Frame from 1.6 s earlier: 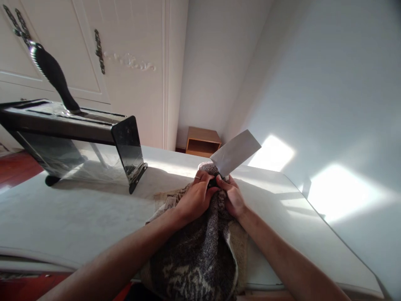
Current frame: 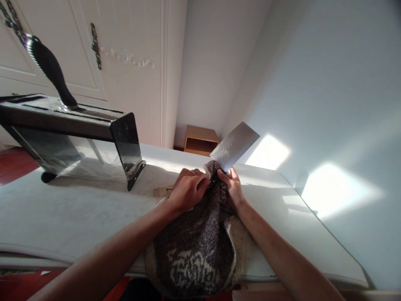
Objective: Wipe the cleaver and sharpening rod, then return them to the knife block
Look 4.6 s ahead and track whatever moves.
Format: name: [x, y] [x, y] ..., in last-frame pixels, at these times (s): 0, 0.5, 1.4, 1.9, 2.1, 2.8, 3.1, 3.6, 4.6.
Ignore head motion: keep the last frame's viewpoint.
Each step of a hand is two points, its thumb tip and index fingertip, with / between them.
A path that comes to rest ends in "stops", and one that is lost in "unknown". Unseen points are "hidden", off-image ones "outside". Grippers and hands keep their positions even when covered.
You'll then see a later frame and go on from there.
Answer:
steel cleaver with black handle: [228, 153] [228, 153] [234, 157] [233, 157] [228, 155] [217, 151] [208, 146] [35, 26] hidden
brown and cream patterned towel: [197, 232] [197, 233] [199, 232] [199, 231] [199, 231] [204, 230] [201, 220] [201, 215] [198, 211]
left hand: [209, 182]/[206, 185] [209, 191]/[224, 181] [204, 185]/[209, 179] [211, 188]/[208, 171] [206, 189]/[204, 178] [202, 179]/[196, 173] [180, 181]/[167, 167] unknown
right hand: [219, 170]/[220, 167] [220, 170]/[220, 167] [223, 170]/[224, 168] [222, 169]/[222, 166] [213, 175]/[218, 174] [215, 174]/[213, 170] [216, 175]/[213, 168] [214, 178]/[212, 173] [213, 180]/[212, 177]

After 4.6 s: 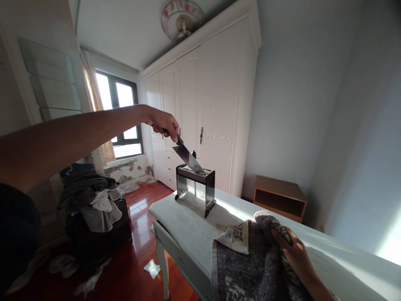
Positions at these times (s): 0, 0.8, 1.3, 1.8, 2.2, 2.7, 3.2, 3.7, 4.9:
steel cleaver with black handle: [184, 154] [195, 156] [201, 172] [200, 183] [205, 172] stops
sharpening rod with black ribbed handle: [194, 156] [194, 156] [194, 156] [194, 156] [194, 156] [193, 170] [192, 170] [186, 155] [244, 182]
brown and cream patterned towel: [257, 261] [256, 266] [257, 266] [256, 269] [255, 266] [257, 268] [257, 269] [258, 268] [256, 277]
left hand: [175, 141]/[173, 139] [199, 142]/[198, 138] [205, 163]/[205, 158] [207, 169]/[203, 164] [204, 150]/[203, 148] [199, 162]/[196, 151] [197, 165]/[195, 160] [193, 142]/[189, 138] [247, 174]/[247, 161]

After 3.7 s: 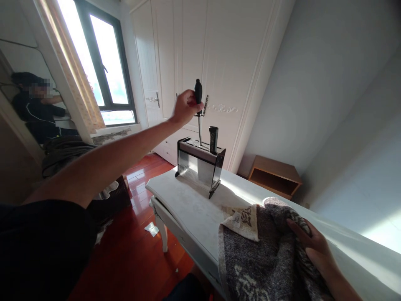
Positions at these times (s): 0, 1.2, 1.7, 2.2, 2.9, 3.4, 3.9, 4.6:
sharpening rod with black ribbed handle: [199, 123] [326, 183] [332, 202] [305, 207] [321, 217] [321, 220] [311, 216] [307, 213]
brown and cream patterned towel: [266, 253] [264, 263] [270, 259] [275, 253] [275, 248] [274, 250] [270, 254] [269, 251]
left hand: [204, 108]/[200, 101] [304, 162]/[309, 139] [316, 198]/[291, 185] [285, 209]/[276, 202] [285, 216]/[273, 222] [281, 207]/[276, 209] [281, 214]/[277, 210] [276, 208]/[276, 207]
right hand: [288, 221]/[288, 221] [291, 215]/[287, 214] [328, 218]/[313, 218] [340, 233]/[330, 223] [311, 221]/[314, 217] [310, 222]/[310, 215] [311, 217]/[309, 216] [309, 227]/[310, 218]

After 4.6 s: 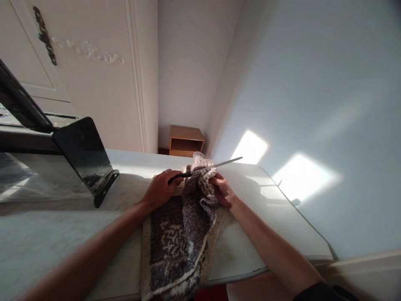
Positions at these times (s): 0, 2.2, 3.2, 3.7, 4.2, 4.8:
sharpening rod with black ribbed handle: [205, 169] [190, 170] [192, 170] [192, 172] [194, 168] [207, 172]
brown and cream patterned towel: [183, 224] [186, 215] [192, 202] [191, 203] [191, 204] [181, 228]
left hand: [183, 177]/[184, 175] [172, 167]/[165, 169] [168, 166]/[165, 181] [178, 176]/[167, 189] [180, 174]/[171, 186] [191, 181]/[187, 186]
right hand: [207, 180]/[207, 172] [216, 171]/[212, 171] [229, 164]/[222, 165] unknown

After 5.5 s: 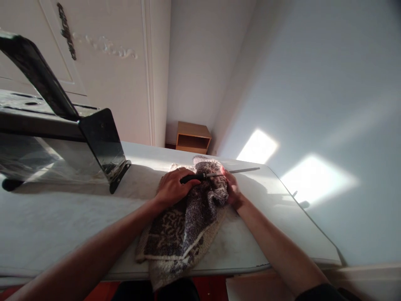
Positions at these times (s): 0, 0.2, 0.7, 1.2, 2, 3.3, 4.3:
sharpening rod with black ribbed handle: [219, 175] [218, 173] [218, 172] [219, 172] [219, 176] [213, 153] [214, 156]
left hand: [199, 180]/[195, 176] [197, 180]/[194, 175] [201, 182]/[196, 174] [194, 178]/[194, 178] [190, 179]/[190, 175] [198, 178]/[195, 180] [195, 189]/[200, 174]
right hand: [220, 167]/[206, 175] [219, 168]/[207, 176] [217, 170]/[206, 178] [217, 168]/[210, 174] [216, 170]/[206, 176] [211, 175]/[209, 174] [205, 183]/[203, 178]

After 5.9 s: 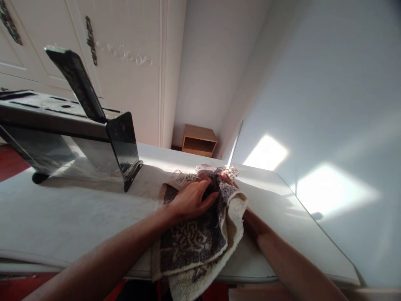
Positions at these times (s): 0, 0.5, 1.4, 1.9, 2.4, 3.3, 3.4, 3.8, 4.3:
sharpening rod with black ribbed handle: [229, 162] [226, 160] [221, 157] [222, 155] [216, 160] [215, 157] [218, 158] [228, 169] [224, 155]
brown and cream patterned towel: [199, 226] [197, 224] [194, 226] [194, 227] [189, 230] [197, 223] [197, 223] [193, 226] [196, 222]
left hand: [217, 194]/[212, 190] [218, 191]/[206, 179] [212, 197]/[204, 185] [213, 198]/[207, 184] [199, 188]/[202, 184] [196, 180]/[199, 170] [198, 183]/[203, 170] [203, 192]/[213, 177] [197, 181]/[203, 169]

